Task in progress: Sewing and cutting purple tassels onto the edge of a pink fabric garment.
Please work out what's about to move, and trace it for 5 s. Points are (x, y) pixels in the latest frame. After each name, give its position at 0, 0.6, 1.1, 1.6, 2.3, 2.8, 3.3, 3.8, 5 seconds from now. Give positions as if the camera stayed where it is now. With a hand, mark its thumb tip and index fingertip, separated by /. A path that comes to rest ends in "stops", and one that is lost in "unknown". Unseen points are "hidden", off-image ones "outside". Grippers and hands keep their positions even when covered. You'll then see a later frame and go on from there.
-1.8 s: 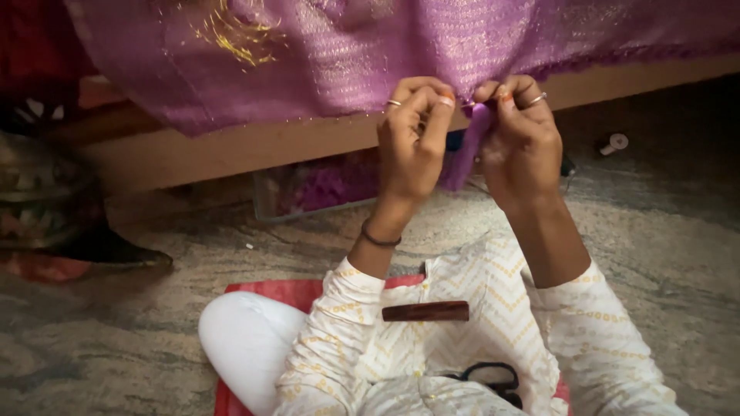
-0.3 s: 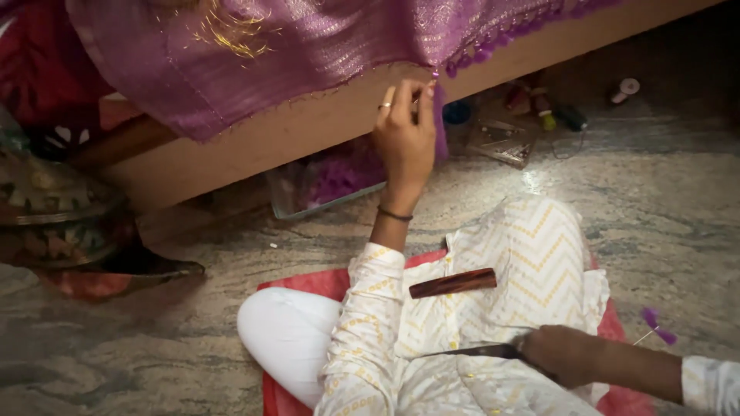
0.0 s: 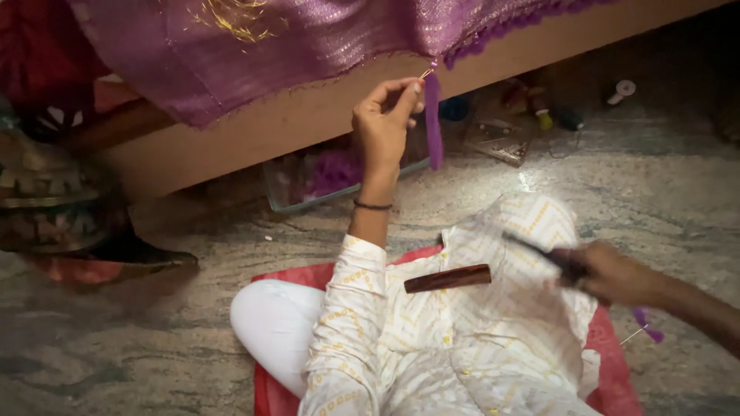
black-handled scissors: (557, 260) (516, 178) (532, 178) (561, 134) (529, 107) (524, 106) (534, 103) (524, 340) (479, 329)
purple thread bundle with needle: (434, 121) (433, 125) (435, 109) (435, 126) (428, 116) (425, 149) (438, 121) (420, 139) (415, 184)
left hand: (415, 85)/(417, 82) (418, 85)/(425, 85) (427, 74)/(422, 65) (437, 84)/(448, 79) (425, 102)/(439, 98) (426, 102)/(438, 101) (437, 94)/(443, 98) (413, 104)/(427, 103) (399, 159)/(410, 152)
right hand: (554, 281)/(565, 282) (550, 204)/(557, 220) (559, 211)/(572, 225) (579, 184)/(605, 175) (573, 163)/(597, 116) (567, 155)/(593, 125) (580, 157)/(597, 128) (564, 365)/(555, 343) (435, 217)/(437, 192)

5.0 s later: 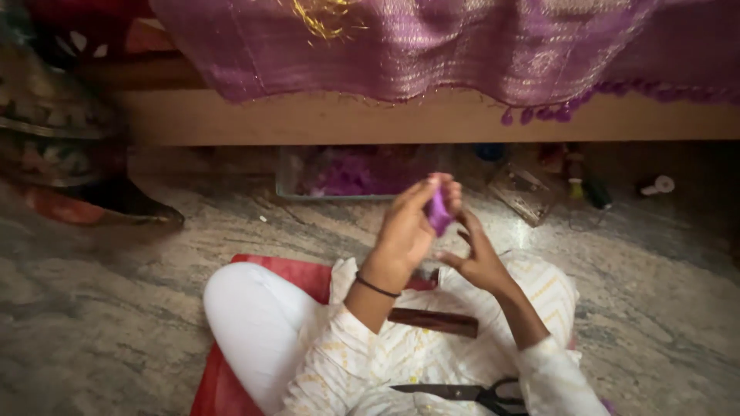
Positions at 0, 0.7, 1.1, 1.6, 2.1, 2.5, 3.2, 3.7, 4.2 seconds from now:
purple thread bundle with needle: (438, 211) (507, 287) (492, 281) (479, 265) (479, 163) (471, 165) (470, 172) (473, 167) (486, 164)
left hand: (430, 182)/(442, 179) (391, 175)/(393, 169) (449, 154)/(428, 166) (472, 128)/(477, 122) (471, 127)/(474, 128) (472, 129)/(472, 130) (470, 129)/(471, 130) (473, 129)/(469, 130) (490, 124)/(503, 103)
right hand: (445, 246)/(452, 222) (548, 336)/(535, 311) (531, 310)/(514, 309) (484, 255)/(481, 250) (490, 137)/(485, 123) (491, 125)/(488, 116) (482, 128)/(479, 121) (485, 126)/(488, 116) (505, 114)/(509, 101)

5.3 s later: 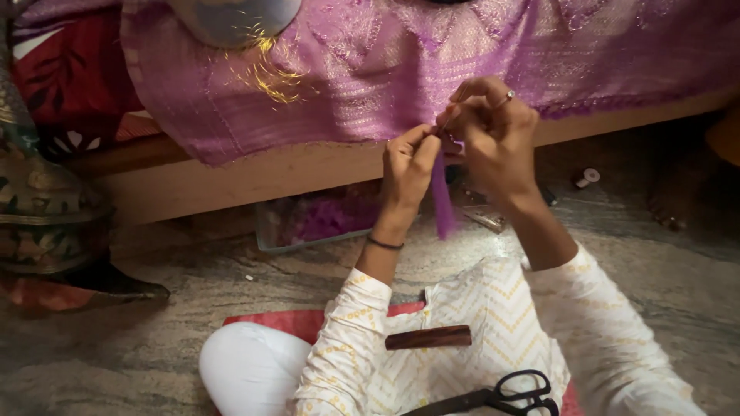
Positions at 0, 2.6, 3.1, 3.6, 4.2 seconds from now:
purple thread bundle with needle: (442, 194) (469, 72) (474, 74) (548, 177) (447, 168)
left hand: (434, 138)/(448, 143) (439, 146)/(457, 151) (437, 145)/(458, 154) (447, 158)/(439, 144) (439, 153)/(428, 161)

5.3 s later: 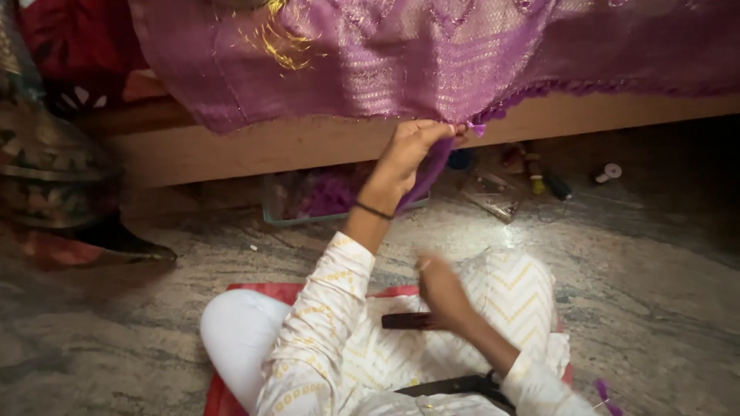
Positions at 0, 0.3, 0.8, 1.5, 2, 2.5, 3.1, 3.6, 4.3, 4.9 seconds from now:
brown comb: (419, 321) (425, 302) (533, 146) (532, 139) (519, 153) (533, 156) (534, 166) (528, 168) (514, 162) (527, 143)
purple thread bundle with needle: (429, 171) (452, 163) (441, 177) (450, 169) (453, 162) (444, 184) (452, 166) (445, 168) (440, 173) (445, 184)
right hand: (417, 281)/(417, 263) (421, 302)/(409, 293) (486, 162)/(480, 146) (492, 173)/(481, 156) (495, 149)/(480, 146) (493, 148)/(482, 146) (490, 158)/(480, 152) (488, 161)/(475, 153) (502, 173)/(504, 158) (494, 159)/(475, 149)

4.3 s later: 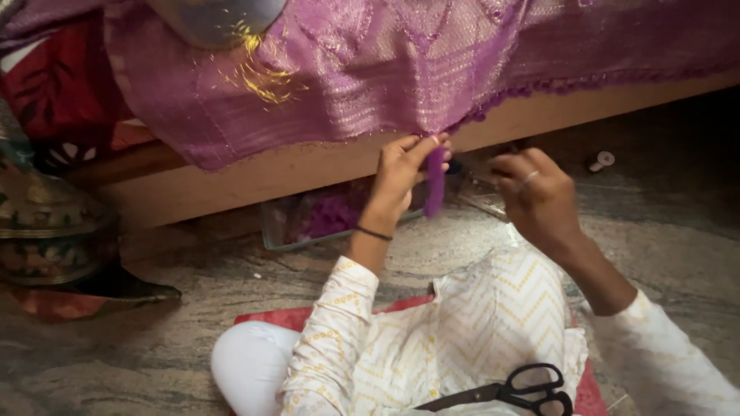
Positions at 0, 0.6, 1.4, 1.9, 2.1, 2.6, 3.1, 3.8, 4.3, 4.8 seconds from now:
brown comb: (503, 171) (515, 150) (424, 356) stops
purple thread bundle with needle: (435, 180) (440, 190) (431, 206) (433, 165) (435, 190) (431, 178) (424, 201) (425, 204) (424, 152) (423, 190)
left hand: (435, 137)/(445, 135) (435, 137)/(449, 140) (437, 162)/(443, 160) (438, 144)/(447, 147) (440, 160)/(439, 154) (435, 144)/(442, 152) (430, 150)/(438, 147) (427, 148)/(424, 145) stops
right hand: (496, 175)/(496, 160) (487, 162)/(465, 155) (448, 141)/(440, 145) (442, 156)/(433, 158) (448, 159)/(438, 147) (437, 162)/(424, 165) (434, 179)/(426, 171) (323, 89)/(317, 80) (403, 207)/(403, 204) (486, 289)/(483, 279)

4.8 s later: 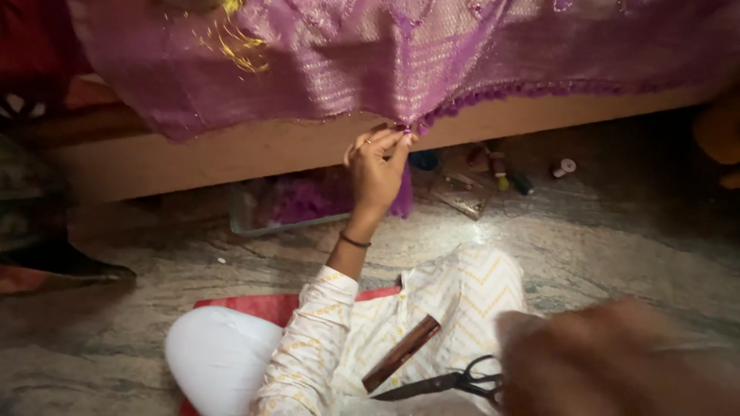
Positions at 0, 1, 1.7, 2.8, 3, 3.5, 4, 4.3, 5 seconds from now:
purple thread bundle with needle: (404, 187) (400, 179) (399, 185) (402, 173) (401, 166) (399, 155) (398, 143) (395, 144) (389, 147)
gold thread strand: hidden hidden (407, 139) (409, 148) (414, 142) (385, 129) (406, 141) (385, 130) (393, 144)
left hand: (410, 140)/(411, 139) (403, 141)/(405, 140) (401, 141)/(411, 142) (404, 146)/(411, 145) (405, 143)/(411, 142) (402, 142)/(401, 134) (401, 144)/(404, 146) (396, 141)/(392, 133) (390, 146)/(388, 144)
right hand: (473, 280)/(471, 270) (522, 226)/(507, 214) (414, 137)/(412, 133) (413, 147)/(407, 137) (428, 150)/(419, 141) (385, 117)/(385, 113) (428, 150)/(418, 138) (379, 119)/(384, 116) (409, 150)/(404, 141)

